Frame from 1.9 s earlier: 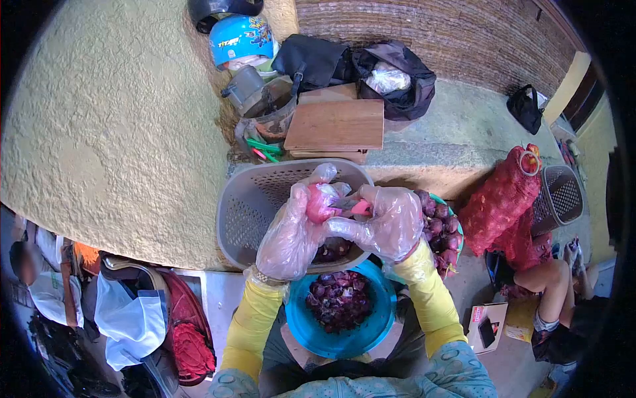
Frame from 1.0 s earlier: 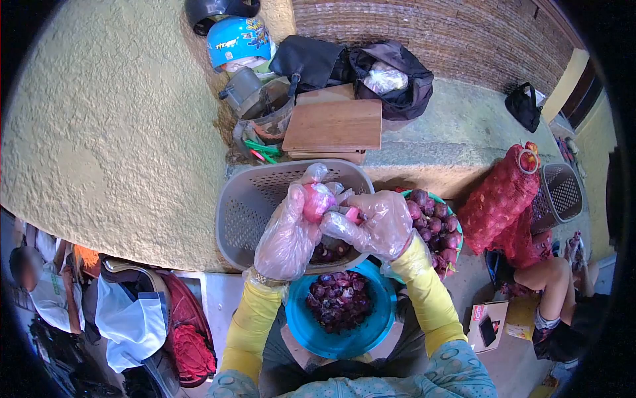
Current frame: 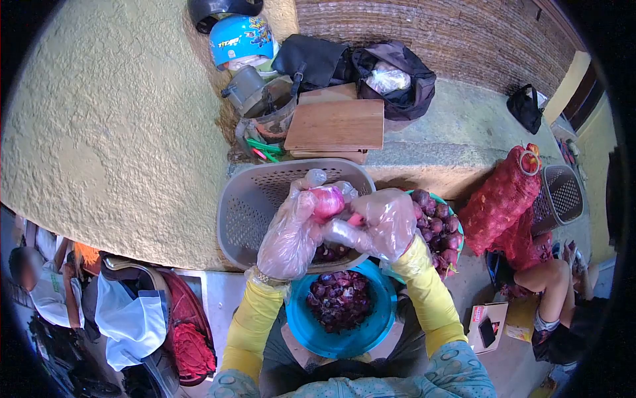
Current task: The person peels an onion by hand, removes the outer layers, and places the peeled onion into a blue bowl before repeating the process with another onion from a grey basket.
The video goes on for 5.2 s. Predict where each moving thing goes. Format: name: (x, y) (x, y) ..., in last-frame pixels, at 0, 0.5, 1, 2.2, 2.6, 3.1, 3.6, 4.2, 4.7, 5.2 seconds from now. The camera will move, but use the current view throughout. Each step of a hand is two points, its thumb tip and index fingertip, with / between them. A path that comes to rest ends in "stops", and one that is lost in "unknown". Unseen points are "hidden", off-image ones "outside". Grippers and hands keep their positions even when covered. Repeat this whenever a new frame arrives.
red onion: (326, 202) (296, 197) (309, 209) (316, 211) (319, 211) (317, 210) (320, 204) (319, 201) (321, 204) (319, 210)
small knife with pink handle: (353, 219) (355, 254) (351, 212) (350, 214) (346, 223) (350, 208) (352, 213) (358, 204) (362, 206) (356, 221)
left hand: (299, 192)/(323, 175) (267, 178)/(295, 166) (286, 183)/(318, 179) (292, 190)/(323, 187) (291, 188)/(322, 185) (286, 186)/(320, 181) (299, 191)/(320, 182) (313, 209)/(318, 174) (319, 217)/(322, 177) (308, 213)/(321, 184)
right hand: (330, 233)/(352, 217) (316, 289)/(343, 268) (324, 233)/(359, 219) (327, 230)/(345, 212) (329, 236)/(357, 233) (326, 239)/(362, 214) (326, 226)/(357, 218) (333, 224)/(368, 210) (339, 218)/(367, 220) (337, 230)/(354, 232)

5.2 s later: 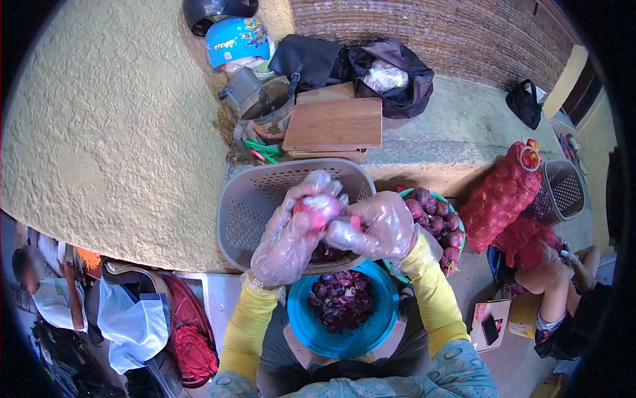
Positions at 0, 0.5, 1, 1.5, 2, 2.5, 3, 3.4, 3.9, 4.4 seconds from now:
red onion: (316, 211) (305, 205) (307, 207) (321, 219) (323, 209) (328, 208) (327, 207) (330, 212) (313, 197) (319, 193)
small knife with pink handle: (354, 222) (347, 253) (343, 249) (353, 219) (355, 207) (360, 205) (366, 198) (364, 201) (359, 189) (362, 196)
left hand: (305, 215)/(318, 185) (271, 195)/(307, 175) (272, 194)/(312, 179) (286, 203)/(330, 194) (291, 190)/(334, 183) (297, 189)/(339, 182) (307, 202)/(327, 176) (312, 206)/(331, 177) (305, 199)/(320, 169) (307, 208)/(308, 164)
right hand: (335, 231)/(352, 233) (329, 280)/(354, 252) (327, 273)/(354, 250) (330, 249)/(366, 221) (331, 233)/(367, 208) (335, 235)/(373, 209) (338, 230)/(375, 202) (339, 231)/(374, 205) (355, 204)/(361, 197) (353, 218)/(358, 196)

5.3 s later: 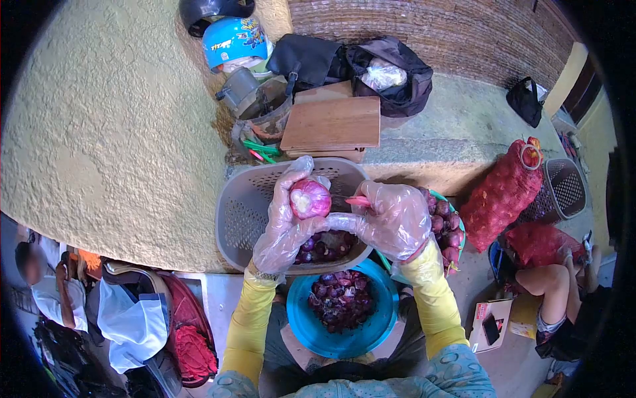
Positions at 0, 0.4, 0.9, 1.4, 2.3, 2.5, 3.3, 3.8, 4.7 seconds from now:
red onion: (310, 199) (309, 199) (310, 198) (306, 201) (305, 203) (307, 203) (315, 203) (320, 213) (322, 214)
small knife with pink handle: (355, 201) (352, 203) (352, 204) (337, 207) (343, 211) (345, 213) (356, 213) (354, 209) (352, 215)
left hand: (332, 224)/(306, 167) (331, 224)/(304, 170) (329, 221)/(313, 169) (281, 212)/(315, 169) (273, 213)/(315, 173) (274, 214)/(317, 172) (280, 208)/(321, 178) (304, 212)/(329, 194) (311, 199)/(336, 201)
right hand: (335, 223)/(365, 207) (336, 222)/(366, 213) (331, 223)/(356, 210) (315, 225)/(336, 204) (319, 223)/(335, 221) (321, 222)/(338, 228) (331, 242)/(366, 219) (332, 237)/(367, 214) (330, 236)/(357, 221)

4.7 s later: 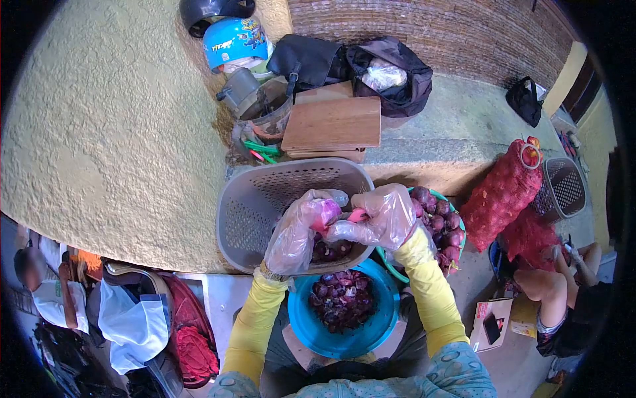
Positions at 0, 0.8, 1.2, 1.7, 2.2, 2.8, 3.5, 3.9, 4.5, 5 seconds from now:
red onion: (324, 214) (312, 208) (317, 217) (317, 219) (315, 223) (320, 218) (320, 197) (325, 201) (315, 197) (302, 185)
small knife with pink handle: (354, 215) (332, 271) (363, 208) (357, 216) (356, 220) (355, 229) (363, 190) (365, 192) (365, 205) (352, 237)
left hand: (314, 199)/(338, 201) (299, 203)/(324, 186) (316, 244)/(323, 189) (330, 253)/(327, 193) (323, 254)/(333, 207) (311, 222)/(333, 202) (327, 205)/(329, 179) (333, 209)/(330, 181) (314, 201)/(318, 178) (279, 182)/(309, 170)
right hand: (332, 235)/(359, 221) (324, 296)/(341, 267) (341, 228)/(367, 217) (336, 235)/(361, 229) (336, 237)/(361, 232) (337, 250)/(364, 230) (341, 199)/(343, 199) (344, 189)/(349, 191) (337, 210)/(339, 216) (333, 260)/(338, 260)

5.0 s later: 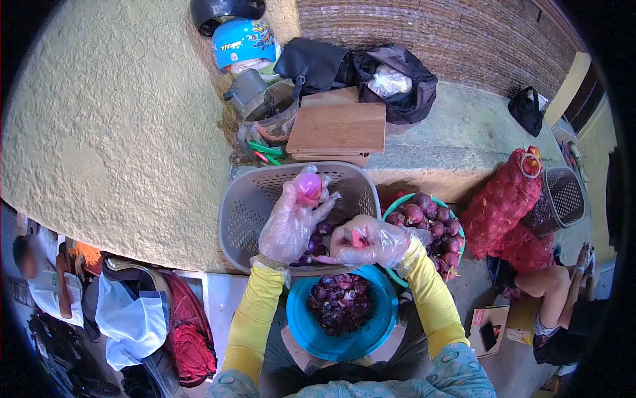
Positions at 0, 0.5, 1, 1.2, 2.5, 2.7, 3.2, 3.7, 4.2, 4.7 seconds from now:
red onion: (308, 187) (300, 189) (302, 194) (303, 199) (318, 225) (321, 225) (319, 221) (320, 226) (324, 236) (327, 240)
small knife with pink handle: (357, 239) (335, 275) (333, 292) (339, 299) (343, 239) (343, 235) (347, 229) (354, 235) (350, 240) (351, 243)
left hand: (286, 183)/(315, 173) (277, 183)/(308, 167) (281, 185)/(311, 172) (283, 189)/(311, 175) (302, 217)/(322, 204) (307, 218)/(324, 204) (303, 217)/(319, 199) (302, 213)/(323, 203) (316, 217)/(339, 225) (325, 220)/(340, 232)
right hand: (337, 261)/(342, 262) (337, 305)/(333, 293) (334, 312)/(340, 297) (344, 321)/(349, 305) (322, 251)/(346, 244) (323, 245)/(346, 240) (328, 238)/(348, 235) (337, 245)/(359, 238) (333, 253)/(358, 243) (334, 257)/(359, 248)

